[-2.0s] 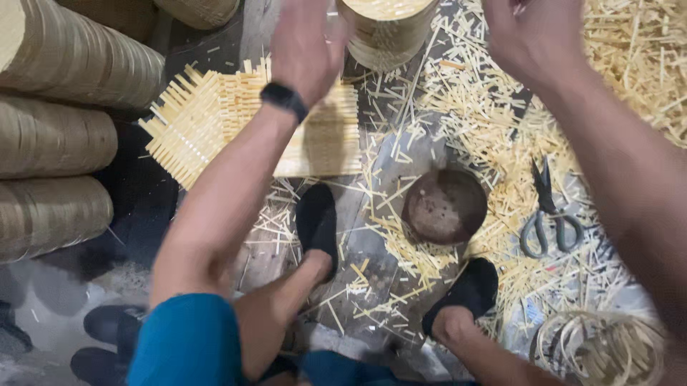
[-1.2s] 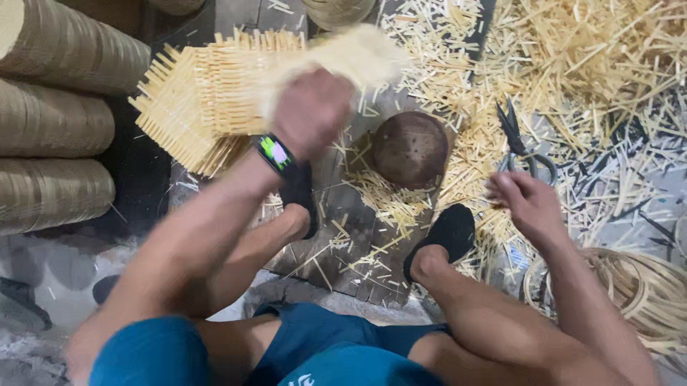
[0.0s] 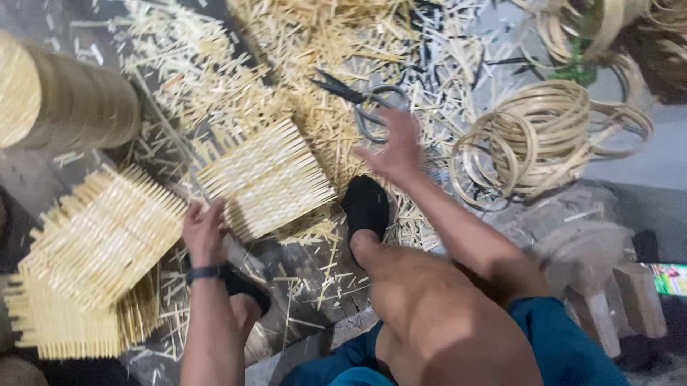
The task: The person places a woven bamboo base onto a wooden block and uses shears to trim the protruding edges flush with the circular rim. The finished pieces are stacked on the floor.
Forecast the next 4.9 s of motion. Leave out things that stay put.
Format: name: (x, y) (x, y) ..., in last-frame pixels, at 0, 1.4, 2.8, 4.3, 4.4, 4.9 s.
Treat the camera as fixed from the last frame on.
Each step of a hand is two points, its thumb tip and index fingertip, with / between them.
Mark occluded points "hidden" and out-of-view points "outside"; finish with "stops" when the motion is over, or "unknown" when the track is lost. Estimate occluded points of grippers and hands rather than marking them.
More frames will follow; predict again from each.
thin bamboo ring: hidden hidden (260, 270) (254, 189) (245, 178) (254, 170)
bundle of bamboo rings: (531, 137) (526, 49) (496, 52) stops
left hand: (220, 204)/(200, 201) (176, 223)/(161, 222) (106, 228)/(178, 234) (179, 167)/(199, 170) (172, 158)/(190, 173) (179, 149)/(193, 168)
right hand: (358, 152)/(383, 113) (497, 133)/(508, 131) (185, 236)/(198, 221) (258, 127)/(261, 151) (268, 119)/(272, 145) (264, 116)/(276, 138)

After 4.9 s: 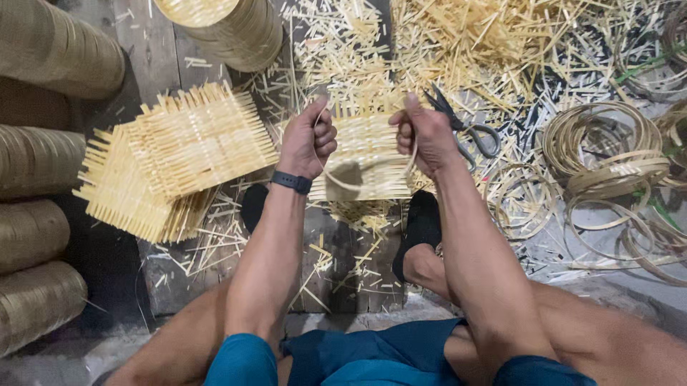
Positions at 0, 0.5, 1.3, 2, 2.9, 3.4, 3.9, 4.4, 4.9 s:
woven bamboo mat: (365, 155) (365, 155) (365, 155) (362, 164) (360, 163) (363, 156) (367, 148) (369, 130) (365, 128)
thin bamboo ring: (366, 145) (357, 157) (363, 156) (362, 167) (361, 161) (363, 153) (367, 148) (369, 130) (364, 132)
left hand: (315, 97)/(317, 118) (321, 157)/(316, 151) (326, 156)/(322, 154) (341, 137)/(335, 130) (354, 118)/(354, 117) (346, 116)/(335, 112) (338, 127)/(323, 117) (362, 161)/(368, 148) (379, 155)/(355, 124)
right hand: (404, 104)/(399, 127) (394, 148)/(398, 144) (398, 154)/(404, 150) (377, 186)/(379, 193) (365, 117)/(369, 117) (354, 103)/(361, 111) (383, 80)/(391, 80) (503, 146)/(507, 143) (484, 160)/(487, 142)

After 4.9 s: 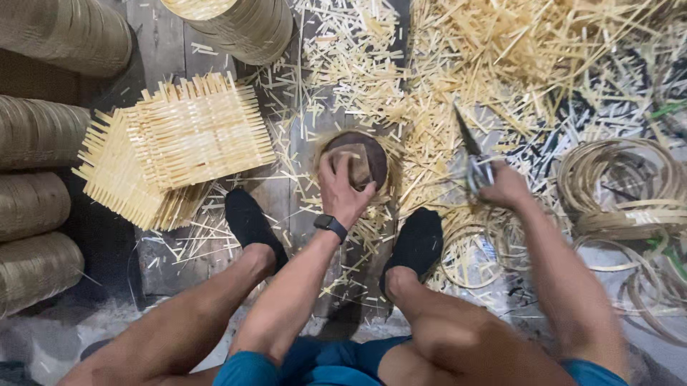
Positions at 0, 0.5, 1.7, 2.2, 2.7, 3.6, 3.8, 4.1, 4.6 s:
woven bamboo mat: (355, 159) (351, 157) (376, 163) (379, 165) (373, 165) (370, 158) stops
thin bamboo ring: (355, 162) (351, 159) (375, 165) (379, 167) (372, 168) (370, 161) stops
black metal shears: (476, 159) (488, 149) (434, 161) (440, 161) (441, 161) (428, 157) (434, 164) (428, 156) (437, 162)
round dark wooden block: (355, 162) (351, 158) (378, 164) (381, 167) (375, 170) (370, 163) (373, 164) stops
left hand: (368, 186)/(346, 153) (360, 176)/(343, 139) (382, 190)/(379, 153) (387, 191)/(369, 154) (392, 191)/(370, 149) (386, 186)/(349, 146) (382, 185)/(356, 140) (380, 188)/(373, 135) (383, 187)/(374, 139)
right hand: (484, 196)/(490, 177) (494, 161)/(504, 161) (440, 176)/(465, 173) (443, 173)/(466, 164) (449, 172)/(470, 161) (442, 178)/(466, 165) (450, 174)/(464, 162) (448, 169)/(461, 155) (446, 173)/(460, 162)

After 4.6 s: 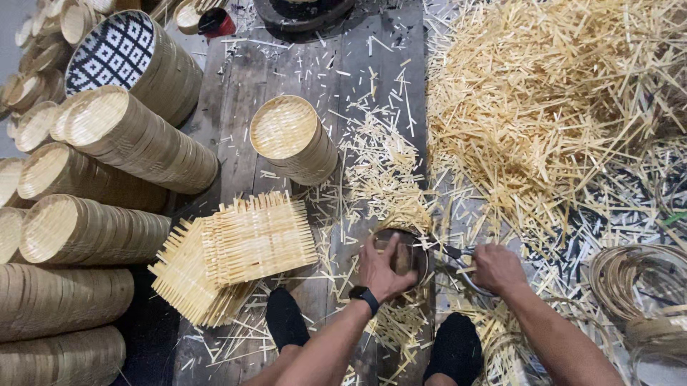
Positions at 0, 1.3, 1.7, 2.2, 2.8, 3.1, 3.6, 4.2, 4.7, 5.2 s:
woven bamboo mat: (399, 251) (401, 267) (401, 270) (408, 283) (406, 283) (407, 281) (407, 272) (393, 271) (379, 249) (280, 138)
thin bamboo ring: (399, 255) (401, 267) (401, 270) (408, 283) (406, 283) (407, 281) (407, 272) (393, 271) (379, 250) (280, 138)
black metal shears: (456, 255) (460, 253) (475, 241) (494, 246) stops
round dark wooden block: (400, 254) (405, 267) (407, 270) (410, 284) (407, 284) (408, 280) (410, 270) (450, 281) (479, 270) (481, 273)
left hand: (408, 278)/(397, 234) (394, 294)/(417, 248) (400, 286)/(409, 242) (404, 251)/(400, 246) (376, 280)/(373, 281) (377, 276)/(379, 281) (386, 286)/(385, 299) (365, 247)/(366, 257) (395, 284)/(398, 268) (281, 160)/(288, 154)
right hand: (467, 267)/(479, 256) (469, 270)/(486, 262) (485, 265)/(499, 260) (433, 270)/(438, 274) (437, 291)/(439, 297) (436, 292)/(439, 297) (431, 293)/(439, 289) (457, 277)/(460, 264) (469, 276)/(500, 252) (469, 280)/(501, 255)

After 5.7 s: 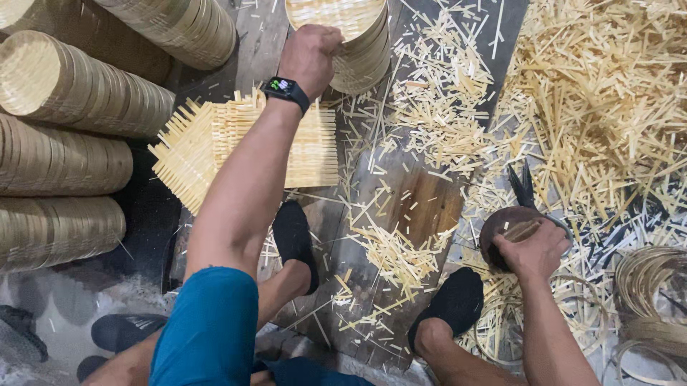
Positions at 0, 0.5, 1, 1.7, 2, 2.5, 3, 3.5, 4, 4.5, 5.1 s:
woven bamboo mat: (336, 11) (326, 26) hidden hidden hidden hidden hidden hidden hidden hidden hidden
woven bamboo mat: (292, 143) (292, 143) (267, 139) (416, 200) (420, 196) (423, 205) stops
thin bamboo ring: (336, 11) (326, 26) hidden hidden hidden hidden hidden hidden hidden hidden hidden
thin bamboo ring: hidden hidden hidden hidden hidden outside (576, 318) (508, 345) (450, 220) (449, 221) (425, 197)
round dark wooden block: (512, 236) (424, 211) (409, 207) hidden hidden hidden hidden hidden hidden hidden hidden
left hand: (329, 50)/(337, 45) (397, 191)/(396, 191) (293, 165)/(290, 169) (383, 197)/(371, 183) (381, 196)/(375, 187) (356, 180)/(336, 161) (379, 185)/(370, 167) (494, 195)/(491, 260) (397, 162)/(431, 178) (406, 165)/(406, 186) (385, 167)/(386, 170)
right hand: (497, 238)/(542, 224) (460, 217)/(448, 217) (459, 237)/(474, 224) (445, 214)/(453, 210) (449, 209)/(462, 210) (605, 339)/(603, 346) (619, 334)/(623, 337) (491, 281)/(500, 275) (539, 199)/(509, 200) (523, 196)/(507, 231) (469, 205)/(472, 201)

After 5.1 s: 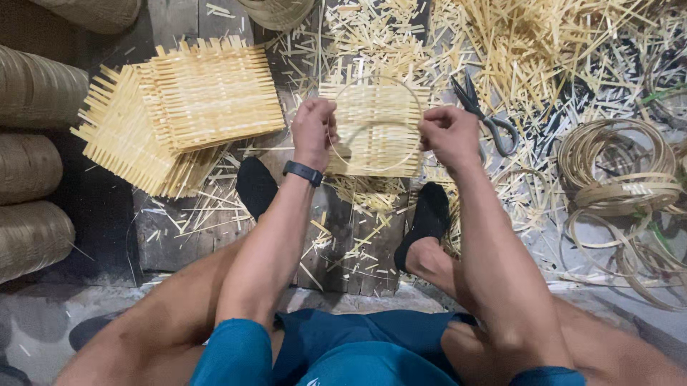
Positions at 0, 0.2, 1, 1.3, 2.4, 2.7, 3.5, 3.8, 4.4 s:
woven bamboo mat: (374, 127) (374, 127) (374, 127) (374, 127) (385, 143) (375, 143) (377, 143) (376, 148) (381, 138)
thin bamboo ring: (376, 124) (371, 132) (372, 138) (373, 140) (380, 147) (376, 144) (377, 144) (375, 147) (380, 138)
left hand: (330, 101)/(331, 105) (334, 123)/(332, 115) (335, 135)/(329, 128) (336, 140)/(330, 134) (374, 104)/(371, 102) (373, 100)/(371, 105) (371, 101)/(361, 111) (343, 103)/(338, 107) (379, 117)/(371, 96)
right hand: (419, 122)/(422, 119) (409, 129)/(415, 126) (410, 136)/(417, 133) (411, 137)/(416, 133) (373, 185)/(378, 194) (383, 109)/(389, 104) (393, 97)/(394, 116) (359, 96)/(366, 104) (483, 99)/(495, 90)

